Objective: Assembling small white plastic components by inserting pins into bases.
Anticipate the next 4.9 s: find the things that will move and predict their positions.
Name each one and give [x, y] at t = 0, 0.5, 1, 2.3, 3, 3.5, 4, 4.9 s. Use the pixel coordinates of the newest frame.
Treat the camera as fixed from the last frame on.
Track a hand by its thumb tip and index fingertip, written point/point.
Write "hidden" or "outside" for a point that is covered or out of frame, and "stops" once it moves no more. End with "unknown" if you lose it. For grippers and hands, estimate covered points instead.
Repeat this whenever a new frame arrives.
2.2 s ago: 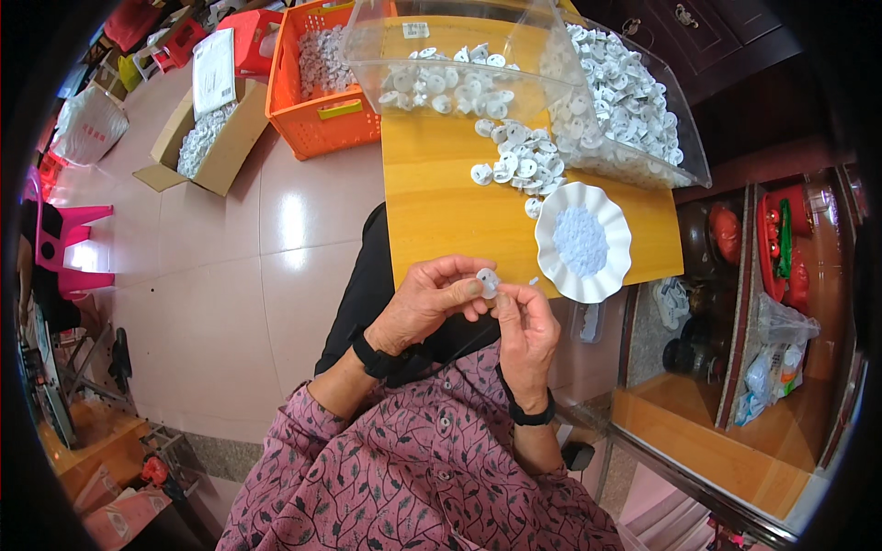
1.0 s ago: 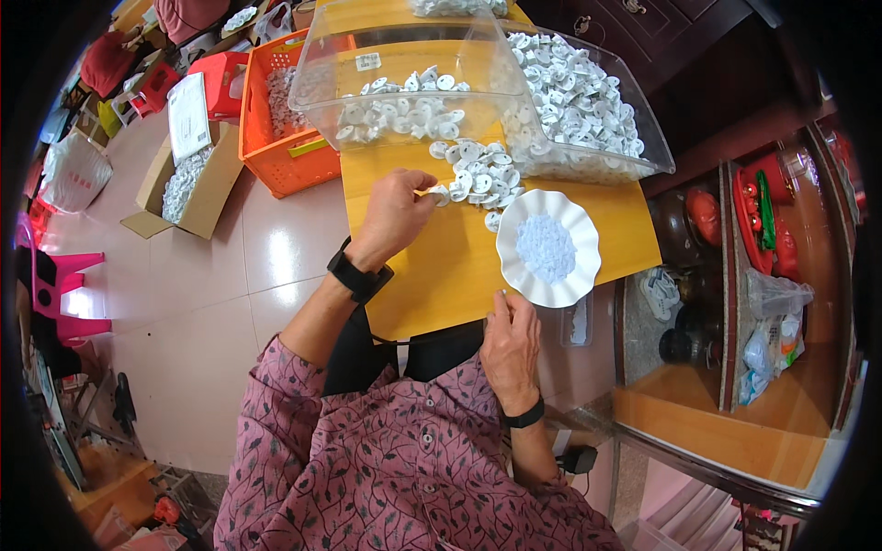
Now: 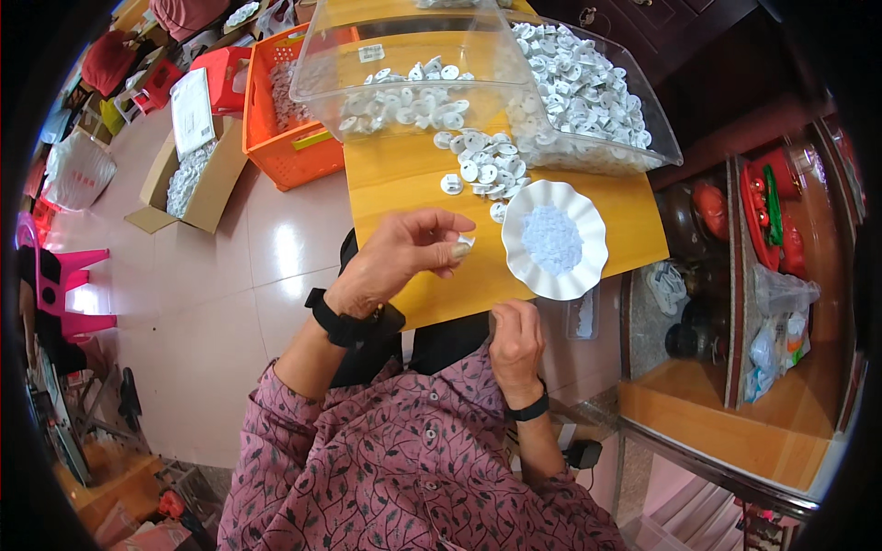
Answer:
white round plastic base: [464, 244] [452, 287] [451, 294] [451, 296] [452, 294] [449, 292] [433, 247] hidden
small white plastic pin: [492, 300] [482, 305] [464, 299] hidden hidden hidden hidden hidden
left hand: [463, 251]/[464, 236] [432, 283]/[458, 273] [433, 292]/[454, 278] [442, 299]/[454, 280] [442, 294]/[455, 281] [441, 294]/[453, 280] [424, 246]/[436, 237] [444, 180]/[438, 173]
right hand: [502, 313]/[501, 307] [488, 312]/[490, 305] [466, 304]/[471, 297] [463, 299]/[470, 297] [466, 300]/[472, 300] [464, 300]/[468, 300] [469, 311]/[471, 309] [520, 284]/[528, 270]

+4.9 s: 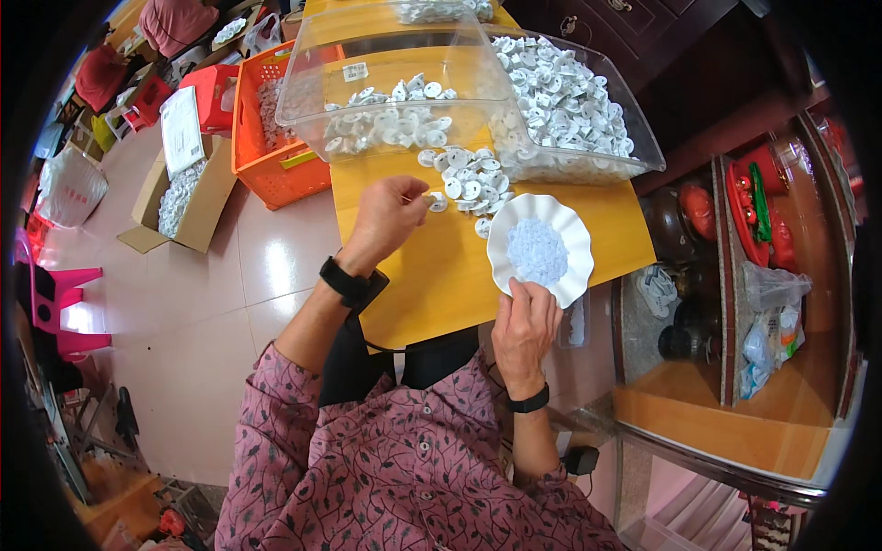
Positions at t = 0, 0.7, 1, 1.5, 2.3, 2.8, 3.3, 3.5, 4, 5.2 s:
white round plastic base: [437, 201] [449, 234] [455, 251] [458, 305] [451, 311] stops
small white plastic pin: hidden [512, 298] [502, 303] [472, 311] [465, 310] [461, 313] [460, 310] [461, 310] hidden hidden
left hand: [429, 198]/[424, 191] [442, 225]/[437, 214] [455, 257]/[458, 248] [445, 305]/[455, 291] [432, 302]/[453, 298] [432, 309]/[448, 298] unknown
right hand: [507, 298]/[515, 283] [517, 303]/[522, 299] [511, 308]/[508, 299] [482, 312]/[480, 307] [472, 313]/[473, 317] [466, 317]/[472, 319] stops

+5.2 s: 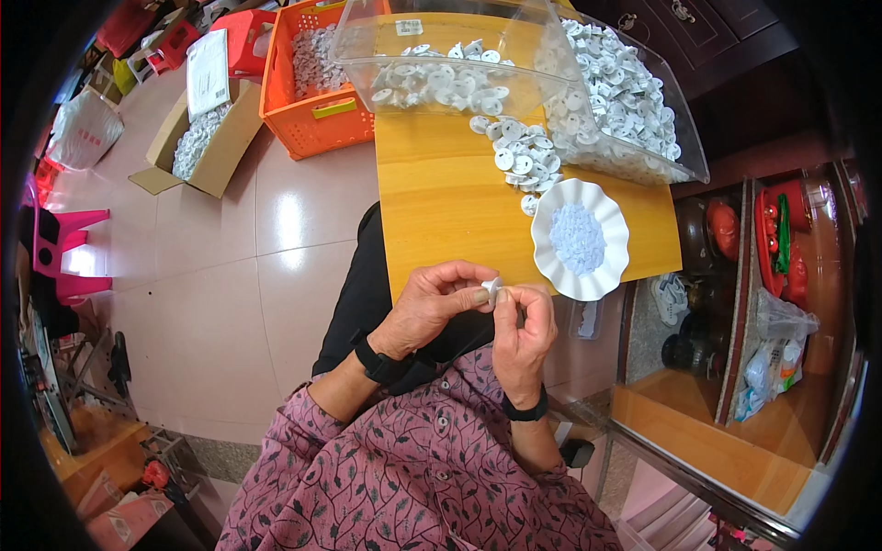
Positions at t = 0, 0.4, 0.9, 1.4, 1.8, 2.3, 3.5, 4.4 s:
white round plastic base: [504, 160] [504, 160] [504, 160] [504, 160] [504, 160] [504, 160] [495, 186] [489, 243]
left hand: [484, 292]/[493, 279] [481, 291]/[492, 279] [477, 287]/[489, 272] [475, 286]/[487, 272] [472, 282]/[485, 270] [410, 61]/[419, 57] [494, 193]/[495, 172] [488, 247]/[490, 236]
right hand: [502, 293]/[509, 295] [501, 293]/[505, 295] [497, 292]/[501, 297] [496, 293]/[502, 296] [496, 292]/[499, 295] [504, 300]/[509, 297] [543, 282]/[563, 263] [545, 287]/[562, 271]

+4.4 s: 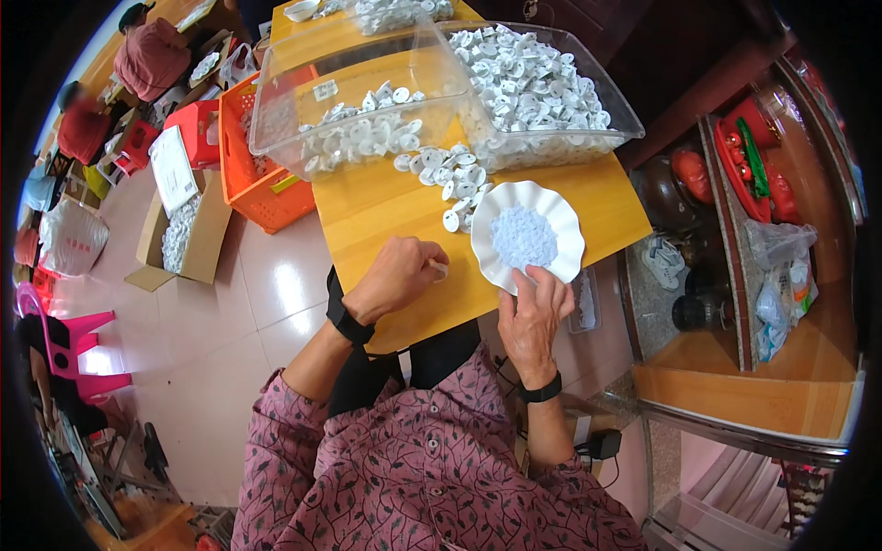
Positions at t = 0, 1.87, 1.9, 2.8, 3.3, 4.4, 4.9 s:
white round plastic base: [438, 269] [414, 293] [414, 293] [416, 294] [422, 296] [424, 303] [418, 303]
small white plastic pin: hidden [453, 292] [453, 292] [440, 289] [433, 295] hidden hidden
left hand: [439, 273]/[440, 262] [411, 302]/[414, 283] [410, 301]/[413, 283] [415, 304]/[414, 282] [421, 309]/[417, 285] [425, 314]/[423, 292] [423, 314]/[420, 293]
right hand: [507, 294]/[518, 274] [460, 294]/[463, 285] [461, 294]/[463, 286] [452, 287]/[456, 273] [445, 296]/[456, 274] [441, 301]/[445, 279] [435, 297]/[438, 277]

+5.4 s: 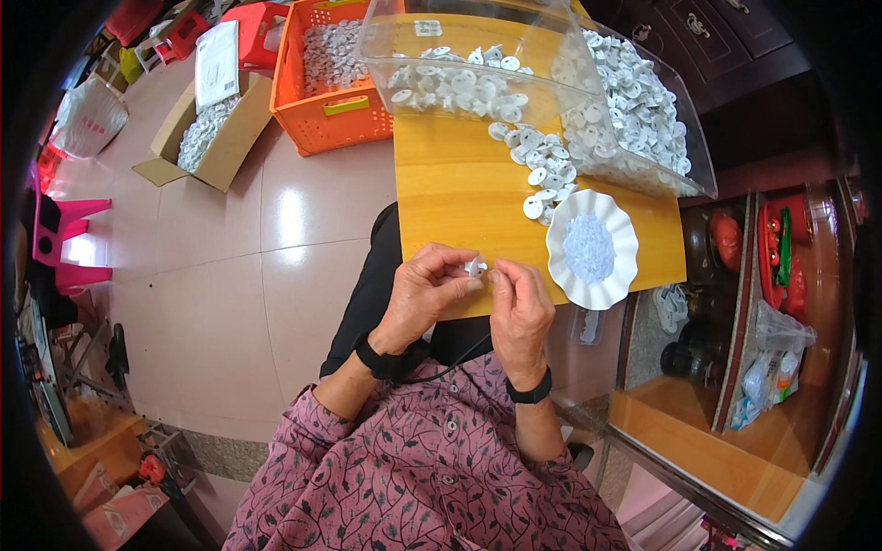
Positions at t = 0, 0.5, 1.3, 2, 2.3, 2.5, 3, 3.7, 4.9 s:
white round plastic base: [475, 267] [474, 270] [476, 274] [476, 250] [483, 265] [485, 270] [486, 274] [464, 69] hidden
left hand: [475, 282]/[474, 259] [473, 286]/[473, 259] [476, 291]/[477, 265] [473, 264]/[473, 241] [481, 278]/[483, 257] [481, 282]/[482, 260] [486, 291]/[488, 265] [470, 81]/[462, 63] [503, 285]/[504, 290]
right hand: [501, 274]/[503, 264] [490, 277]/[495, 274] [490, 279]/[490, 277] [499, 277]/[499, 273] [500, 273]/[499, 272] [500, 275]/[500, 275] [499, 276]/[502, 281] [519, 288]/[522, 276] [519, 284]/[525, 272]

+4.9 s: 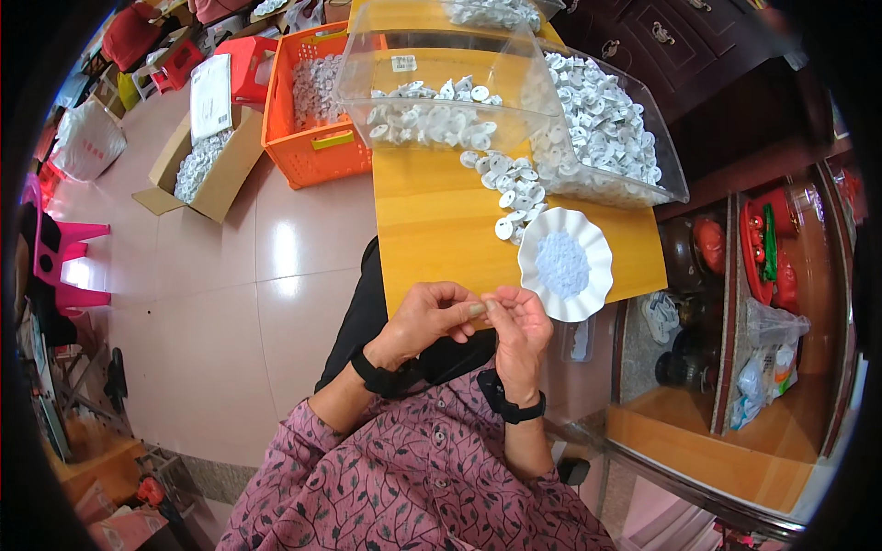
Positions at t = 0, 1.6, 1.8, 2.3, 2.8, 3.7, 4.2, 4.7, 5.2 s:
white round plastic base: [504, 229] [504, 229] [504, 229] [504, 229] [504, 229] [504, 229] [504, 229] [505, 226] [502, 255]
small white plastic pin: hidden [494, 285] hidden hidden hidden [494, 290] [496, 296] [500, 302] [509, 300]
left hand: [478, 303]/[480, 308] [481, 280]/[490, 285] [485, 286]/[491, 290] [485, 293]/[481, 296] [493, 291]/[496, 297] [483, 289]/[493, 300] [490, 294]/[482, 298] [507, 240]/[507, 218] [501, 255]/[488, 250]
right hand: [493, 301]/[499, 290] [493, 293]/[493, 295] [490, 297]/[495, 298] [495, 302]/[498, 289] [505, 304]/[507, 292] [496, 300]/[494, 288] [498, 300]/[500, 299] [506, 306]/[509, 305] [512, 307]/[516, 305]

